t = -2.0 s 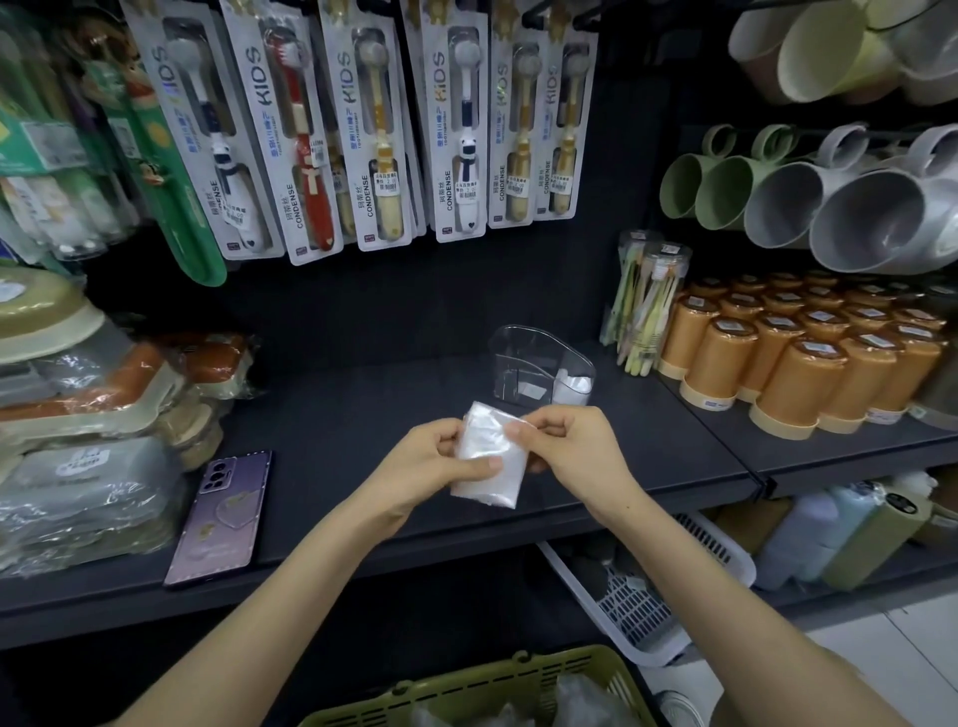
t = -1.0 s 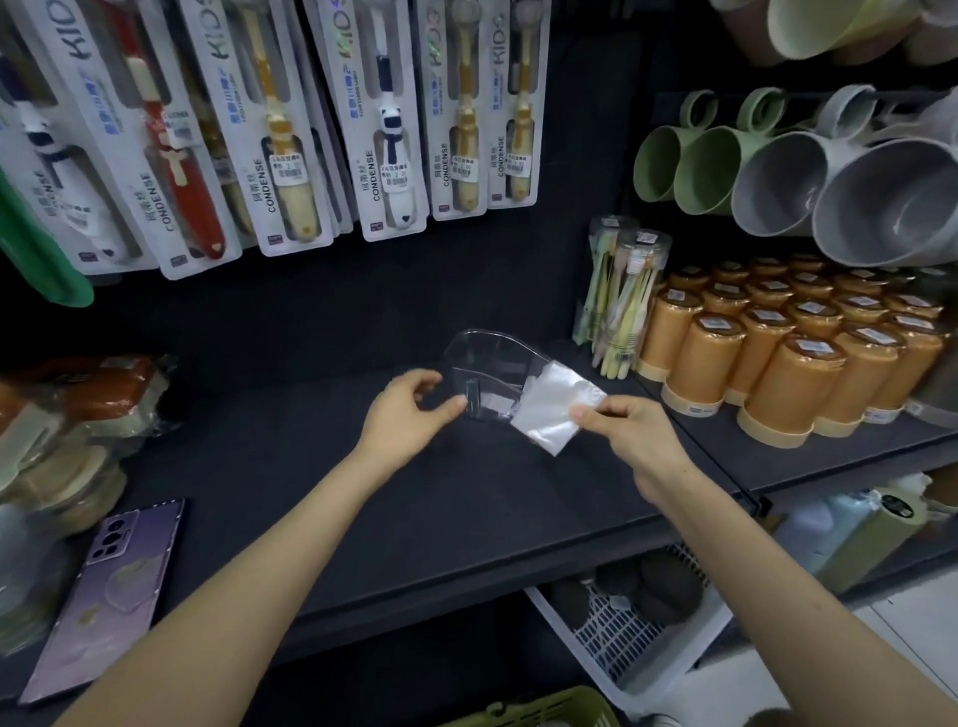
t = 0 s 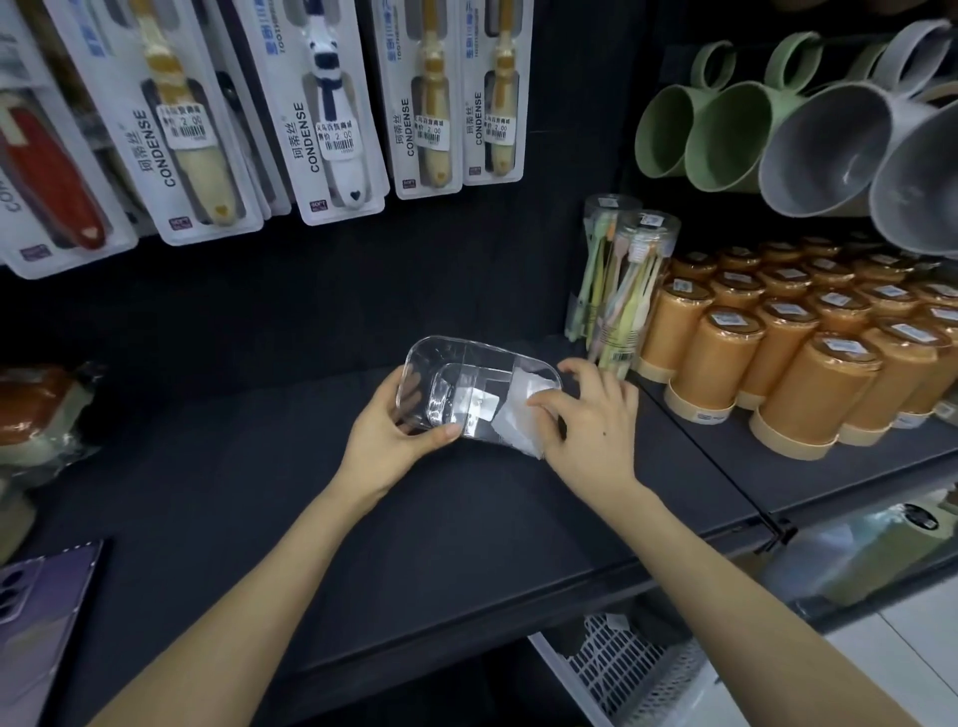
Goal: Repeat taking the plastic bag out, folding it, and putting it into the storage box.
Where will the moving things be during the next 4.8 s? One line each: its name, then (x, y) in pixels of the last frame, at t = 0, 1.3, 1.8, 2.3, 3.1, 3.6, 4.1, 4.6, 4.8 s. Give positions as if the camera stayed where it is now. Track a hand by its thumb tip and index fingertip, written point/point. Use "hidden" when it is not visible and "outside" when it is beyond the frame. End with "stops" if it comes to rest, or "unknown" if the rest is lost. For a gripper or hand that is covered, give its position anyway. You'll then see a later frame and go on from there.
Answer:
left hand: (457, 432)/(414, 366) (466, 426)/(427, 361) (458, 422)/(431, 362) (476, 376)/(457, 361) outside/(204, 693) outside/(203, 694) outside outside (56, 656)/outside
right hand: (546, 409)/(537, 410) (521, 423)/(544, 401) (519, 422)/(536, 384) (587, 490)/(595, 486) (513, 621)/(521, 593) outside outside (243, 721)/(283, 644) outside

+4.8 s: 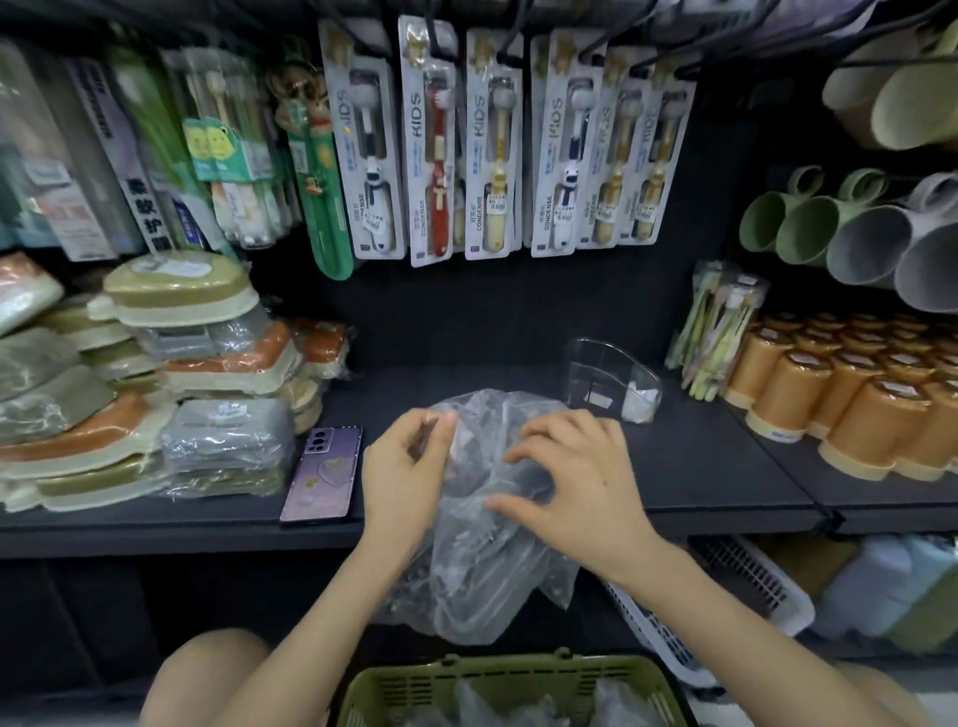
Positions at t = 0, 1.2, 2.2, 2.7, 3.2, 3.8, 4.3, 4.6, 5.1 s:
translucent plastic bag: (482, 510) (449, 473) (486, 525) (438, 502) (417, 513) (439, 492) (435, 509) (443, 501) (469, 461)
left hand: (450, 413)/(455, 441) (347, 382)/(363, 420) (454, 408)/(461, 418) (384, 389)/(392, 395) (412, 387)/(400, 386) (339, 391)/(343, 387) (348, 399)/(352, 397) (356, 398)/(350, 398) (377, 379)/(381, 387)
right hand: (481, 496)/(508, 473) (543, 454)/(541, 451) (564, 454)/(554, 450) (497, 494)/(500, 499) (444, 460)/(451, 464) (599, 484)/(617, 467) (595, 441)/(586, 428) (622, 471)/(603, 427) (642, 390)/(634, 359)

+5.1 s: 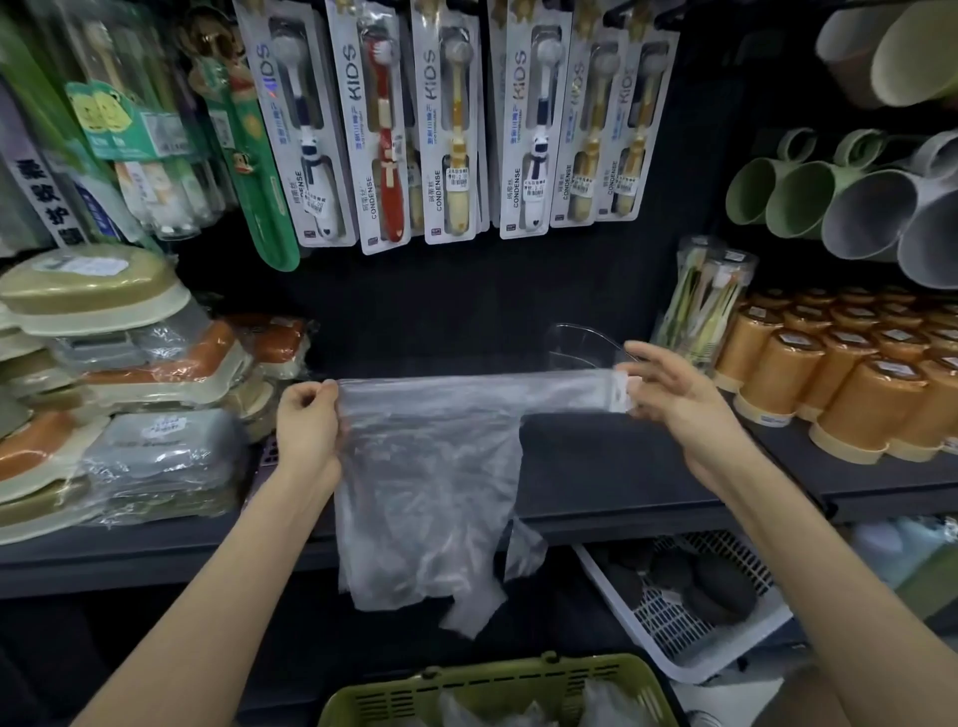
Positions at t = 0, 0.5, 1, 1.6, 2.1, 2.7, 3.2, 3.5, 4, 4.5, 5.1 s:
translucent plastic bag: (431, 480) (455, 442) (454, 442) (453, 449) (485, 444) (481, 470) (467, 475) (448, 490) (463, 484) (457, 473) (450, 482)
left hand: (333, 382)/(337, 391) (361, 368)/(370, 410) (391, 465)/(396, 477) (349, 449)/(350, 449) (365, 480)/(358, 465) (395, 481)/(387, 479) (414, 466)/(407, 454) (402, 421)/(390, 395) (404, 425)/(391, 401) (422, 495)/(419, 447) (345, 469)/(393, 472)
right hand: (625, 385)/(616, 350) (500, 473)/(500, 486) (491, 450)/(493, 478) (550, 477)/(550, 464) (614, 455)/(613, 444) (590, 436)/(597, 423) (530, 466)/(527, 461) (420, 426)/(428, 398) (512, 402)/(523, 387) (496, 491)/(491, 451) (490, 510)/(493, 521)

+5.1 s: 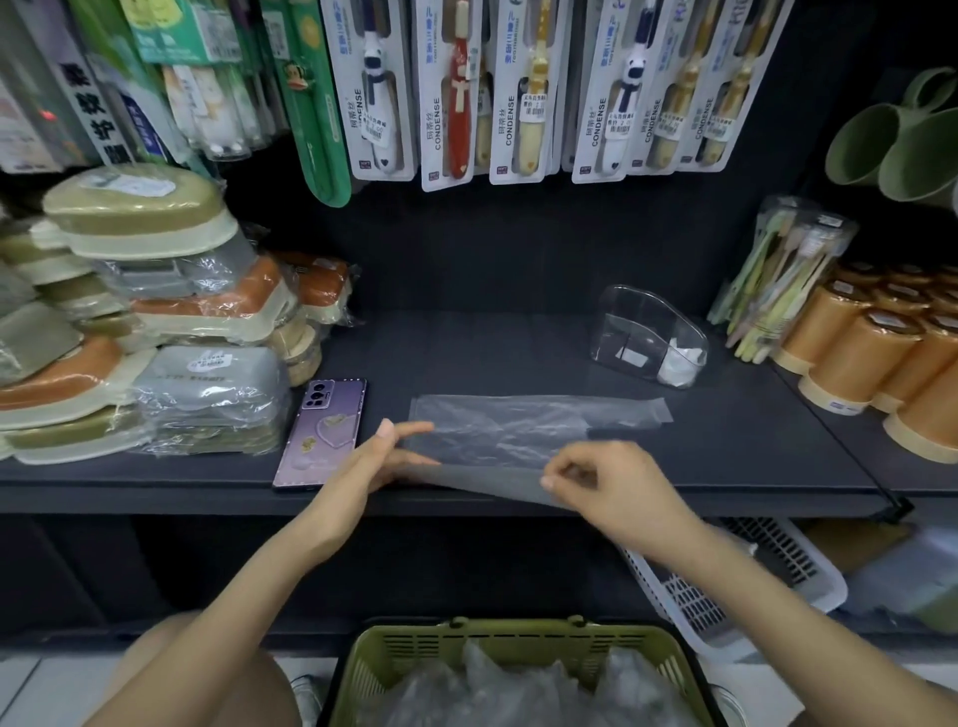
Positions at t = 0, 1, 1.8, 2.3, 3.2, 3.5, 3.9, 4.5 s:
translucent plastic bag: (501, 442) (498, 432) (521, 433) (523, 438) (532, 442) (524, 450) stops
left hand: (397, 420)/(440, 427) (408, 414)/(393, 389) (478, 435)/(463, 386) (478, 437)/(464, 388) (477, 461)/(463, 466) (454, 445)/(443, 445) (444, 412)/(432, 429) (440, 397)/(423, 415)
right hand: (541, 475)/(543, 487) (509, 400)/(515, 408) (530, 390)/(528, 379) (573, 433)/(569, 399) (573, 452)/(575, 470) (576, 445)/(578, 457) (572, 433)/(572, 448) (566, 430)/(578, 449)

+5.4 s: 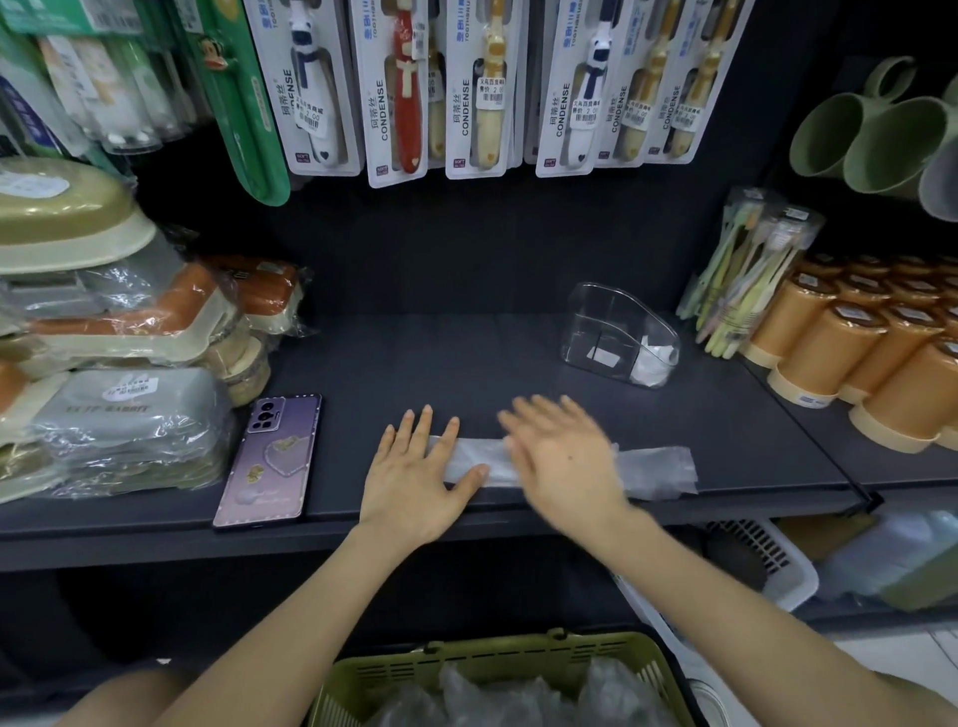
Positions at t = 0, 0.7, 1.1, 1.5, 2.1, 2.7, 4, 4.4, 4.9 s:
translucent plastic bag: (501, 463) (548, 474) (549, 492) (536, 486) (487, 401) (478, 447) (494, 458) (512, 463) (522, 465)
left hand: (482, 465)/(454, 407) (491, 468)/(455, 403) (502, 451)/(494, 427) (565, 534)/(565, 473) (497, 419)/(505, 427) (456, 403)/(463, 397) (517, 452)/(505, 416) (494, 474)/(500, 425) (479, 471)/(491, 427)
right hand: (515, 436)/(512, 422) (645, 473)/(656, 442) (630, 494)/(671, 497) (636, 530)/(660, 512) (535, 427)/(536, 414) (509, 469)/(516, 479) (548, 464)/(539, 456) (552, 470)/(541, 456) (597, 459)/(604, 475)

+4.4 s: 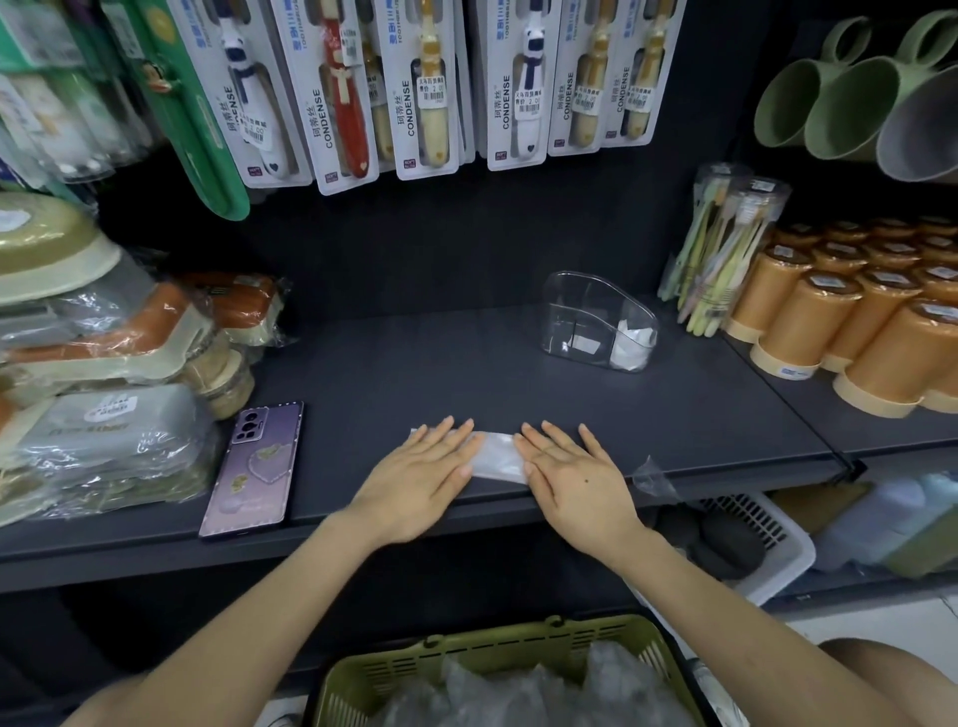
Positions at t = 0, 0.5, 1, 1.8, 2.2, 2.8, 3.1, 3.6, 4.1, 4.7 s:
translucent plastic bag: (491, 456) (499, 457) (491, 443) (492, 439) (497, 455) (538, 428) (580, 409) (656, 361) (638, 344) (625, 356)
left hand: (467, 467)/(478, 419) (453, 465)/(470, 422) (451, 434)/(449, 404) (484, 437)/(493, 429) (478, 423)/(497, 414) (532, 444)/(521, 428) (555, 420)/(555, 403) (586, 296)/(534, 282) (571, 333)/(546, 297) (559, 364)/(538, 314)
right hand: (531, 459)/(523, 446) (572, 446)/(585, 462) (550, 435)/(552, 442) (498, 434)/(496, 421) (511, 421)/(503, 411) (568, 401)/(561, 374) (595, 383)/(601, 391) (674, 345)/(680, 347) (645, 329)/(651, 331) (650, 341)/(651, 332)

